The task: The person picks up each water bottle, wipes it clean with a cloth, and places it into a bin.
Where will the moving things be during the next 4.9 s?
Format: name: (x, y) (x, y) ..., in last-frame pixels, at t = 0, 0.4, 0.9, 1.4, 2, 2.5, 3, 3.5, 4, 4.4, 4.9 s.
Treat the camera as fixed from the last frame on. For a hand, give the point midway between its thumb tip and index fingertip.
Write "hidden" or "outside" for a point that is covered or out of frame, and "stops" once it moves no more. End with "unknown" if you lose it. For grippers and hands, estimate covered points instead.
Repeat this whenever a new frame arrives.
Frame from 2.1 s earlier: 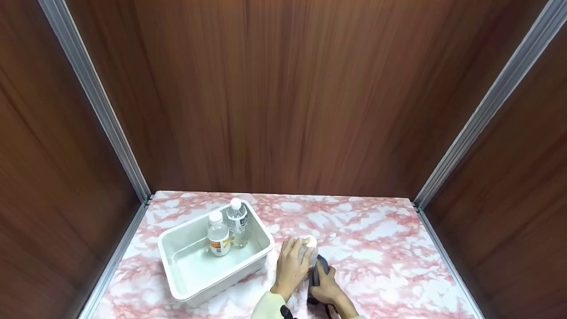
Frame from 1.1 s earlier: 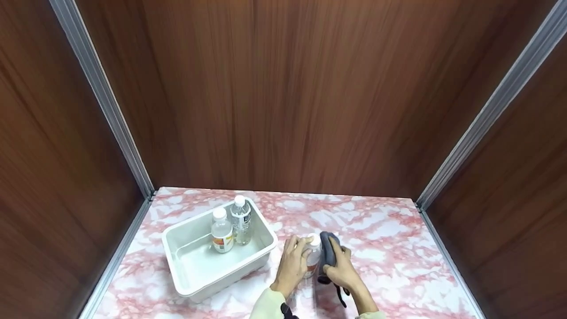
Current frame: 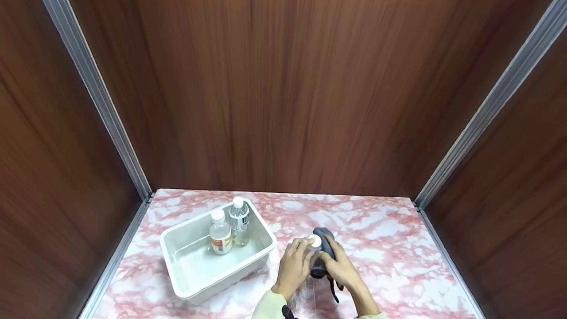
dark gray cloth: (322, 253) (321, 254) (321, 253) (322, 255) (321, 256) (322, 258) (321, 260) (320, 262) (319, 266) stops
right hand: (327, 239) (327, 240) (324, 243) (324, 244) (324, 246) (324, 247) (325, 249) (325, 251) (324, 255) stops

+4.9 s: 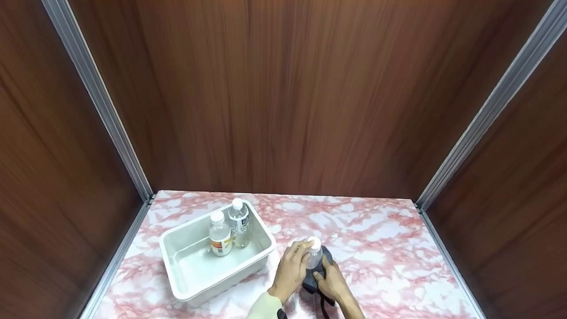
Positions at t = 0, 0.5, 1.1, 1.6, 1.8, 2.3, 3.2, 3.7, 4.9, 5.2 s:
clear water bottle with orange label: (313, 256) (312, 256) (311, 256) (312, 257) (311, 257) (311, 257) (308, 250) (305, 237) (250, 231) (224, 239)
dark gray cloth: (317, 273) (315, 277) (316, 283) (321, 285) (321, 284) (322, 284) (335, 282) stops
left hand: (316, 243) (316, 244) (320, 247) (321, 251) (321, 251) (319, 249) (315, 242) (313, 228) (256, 222) (232, 231)
right hand: (323, 259) (321, 264) (324, 269) (328, 278) (329, 277) (329, 268) (341, 244) (343, 228) (301, 212) (283, 216)

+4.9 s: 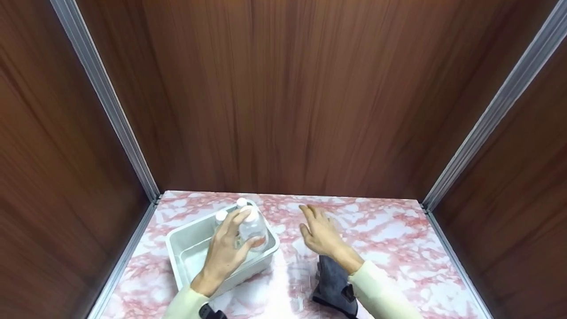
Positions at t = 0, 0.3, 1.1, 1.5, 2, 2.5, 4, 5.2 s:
clear water bottle with orange label: (253, 229) (228, 238) (198, 245) (196, 244) (197, 242) (199, 243) (202, 245) (197, 241)
left hand: (259, 221) (236, 230) (204, 234) (200, 233) (200, 230) (202, 230) (205, 230) (249, 196)
right hand: (304, 211) (287, 215) (259, 234) (259, 240) unknown

